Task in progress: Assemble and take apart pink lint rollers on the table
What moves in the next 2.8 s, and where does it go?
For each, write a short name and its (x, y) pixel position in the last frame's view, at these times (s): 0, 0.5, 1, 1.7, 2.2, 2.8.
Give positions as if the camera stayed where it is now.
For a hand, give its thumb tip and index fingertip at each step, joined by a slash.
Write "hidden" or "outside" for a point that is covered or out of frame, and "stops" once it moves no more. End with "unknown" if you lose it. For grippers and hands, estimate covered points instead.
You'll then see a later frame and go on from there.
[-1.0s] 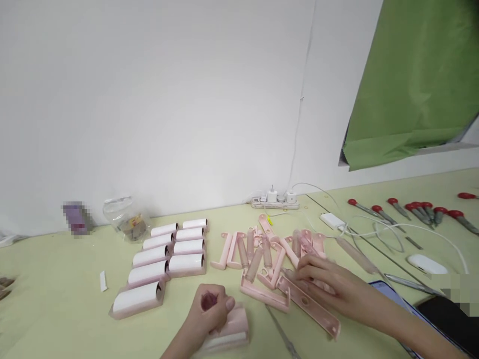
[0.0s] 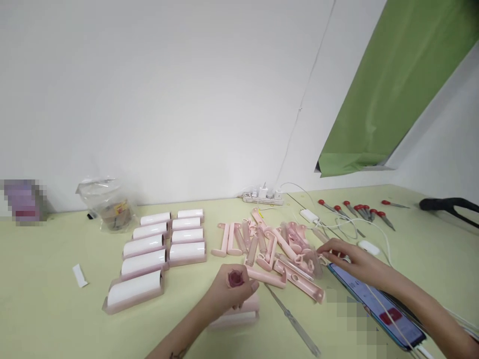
pink loop cap: hidden hidden hidden (252, 215) (243, 269) (243, 268)
left hand: (263, 281)/(243, 292) (263, 284)/(242, 294) (264, 289)/(243, 296) (258, 284)/(244, 294) (257, 286)/(249, 282) (254, 298)/(250, 287)
right hand: (321, 254)/(316, 256) (297, 249)/(297, 253) (253, 223)/(256, 226) (250, 212)/(254, 218) (243, 273)/(234, 268) (230, 285)/(243, 275)

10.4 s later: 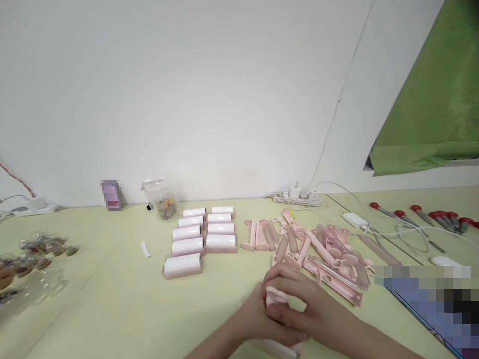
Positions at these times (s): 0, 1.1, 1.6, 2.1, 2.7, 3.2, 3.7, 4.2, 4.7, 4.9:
pink lint roller with handle: (278, 343) (265, 322) (250, 195) (224, 206) (220, 217) stops
pink loop cap: (276, 295) (266, 269) (259, 173) (225, 183) (218, 191) stops
white adhesive roll: (221, 241) (221, 241) (221, 241) (221, 241) (227, 285) (236, 298) (271, 280) (279, 284) (297, 275) (296, 288)
translucent pink roller cover: (221, 248) (221, 248) (221, 248) (221, 248) (228, 295) (235, 303) (270, 280) (260, 268) (239, 292) (229, 297)
round pink end cap: hidden hidden hidden hidden hidden hidden hidden hidden (278, 264) (273, 279)
round pink end cap: hidden hidden hidden hidden hidden hidden hidden (268, 295) (289, 286) (285, 305)
white roll in translucent cover: (183, 265) (183, 265) (183, 265) (182, 266) (178, 278) stops
right hand: (271, 305)/(271, 310) (284, 351)/(265, 322) (249, 198)/(248, 194) (227, 207)/(225, 205) (224, 223)/(219, 212) (267, 311)/(245, 284) (279, 263)/(259, 262) (271, 271)/(264, 275) (290, 270)/(276, 268) (285, 289)/(268, 283)

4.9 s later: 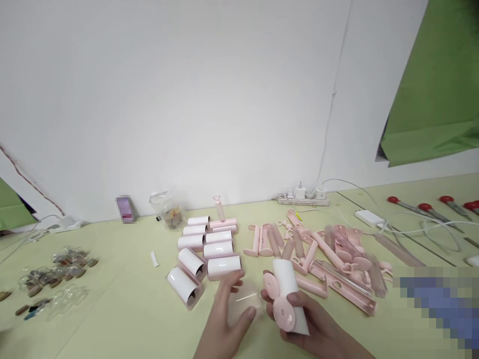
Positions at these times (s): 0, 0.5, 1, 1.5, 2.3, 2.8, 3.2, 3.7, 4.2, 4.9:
white adhesive roll: (290, 295) (286, 296) (271, 309) (272, 313) (260, 278) (271, 295) (266, 289) (226, 285) (219, 281) (257, 300)
round pink end cap: (271, 285) (269, 281) (262, 283) (266, 290) (242, 278) (281, 323) (275, 324) (241, 309) (234, 302) (264, 337)
round pink end cap: (284, 313) (276, 314) (269, 346) (276, 318) (286, 282) (268, 272) (267, 256) hidden hidden hidden
pink roller frame: (256, 239) (256, 239) (256, 239) (256, 239) (256, 239) (256, 239) (256, 239) (258, 241) (272, 239) (283, 318)
left hand: (249, 303)/(244, 275) (272, 289)/(266, 265) (259, 283)/(270, 276) (268, 303)/(275, 285) (250, 282)/(236, 261) (276, 325)/(277, 303) (262, 304)/(247, 256) (227, 266)/(222, 254) (222, 262)/(218, 256) (261, 279)/(254, 265)
right hand: (283, 296)/(267, 290) (277, 298)/(272, 295) (276, 348)/(259, 315) outside/(259, 329) (286, 271)/(286, 281) (292, 298)/(272, 272) (275, 329)/(271, 253) (245, 221)/(244, 217) (273, 213)/(269, 213) (273, 267)/(273, 272)

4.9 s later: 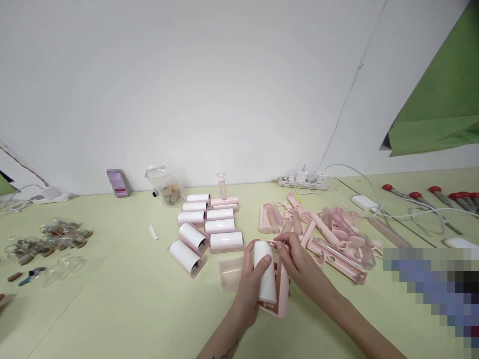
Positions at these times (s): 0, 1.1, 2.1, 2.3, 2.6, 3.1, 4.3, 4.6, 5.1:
white adhesive roll: (265, 271) (294, 319) (287, 284) (271, 290) (259, 291) (268, 296) stops
translucent pink roller cover: (234, 272) (234, 272) (247, 281) (265, 292) (260, 296) (267, 300) stops
round pink end cap: hidden hidden (270, 264) (252, 279) hidden hidden hidden hidden hidden
pink roller frame: (282, 286) (320, 328) (289, 262) (270, 274) (258, 280) (268, 282) stops
translucent pink handle tube: (287, 228) (287, 228) (287, 228) (287, 228) (287, 228) (285, 232) (277, 270) (275, 272) (272, 268)
left hand: (267, 253)/(256, 241) outside/(310, 303) (241, 296)/(233, 254) (262, 310)/(249, 258) (260, 307)/(255, 273) (257, 306)/(255, 274) (260, 308)/(257, 273) (261, 308)/(258, 272) (259, 316)/(242, 253)
right hand: (279, 243)/(277, 247) (332, 326)/(318, 322) (294, 273)/(285, 255) (280, 280)/(265, 263) (265, 288)/(248, 272) (293, 228)/(282, 233) (291, 278)/(276, 273) (286, 279)/(277, 279) (307, 230)/(294, 224)

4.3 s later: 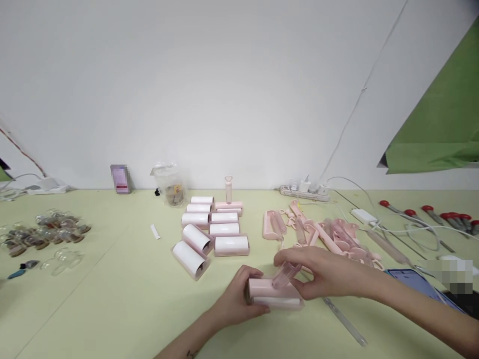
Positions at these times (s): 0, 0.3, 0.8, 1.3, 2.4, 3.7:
white adhesive roll: (275, 300) (274, 301) (276, 303) (284, 308) (281, 301) (283, 307)
translucent pink roller cover: (276, 304) (275, 306) (276, 306) (285, 313) (282, 304) (284, 311)
pink roller frame: (274, 289) (272, 289) (275, 288) (288, 295) (290, 290) (283, 296)
pink loop cap: hidden hidden hidden hidden (309, 229) (295, 256)
left hand: (266, 314)/(262, 278) (267, 314)/(263, 277) (266, 322)/(248, 257) (316, 271)/(291, 281) (314, 276)/(290, 282) (268, 235)/(292, 281)
right hand: (301, 283)/(286, 278) (296, 285)/(288, 284) (318, 236)/(304, 230) (286, 212)/(286, 212) (302, 229)/(304, 230) (296, 266)/(283, 253)

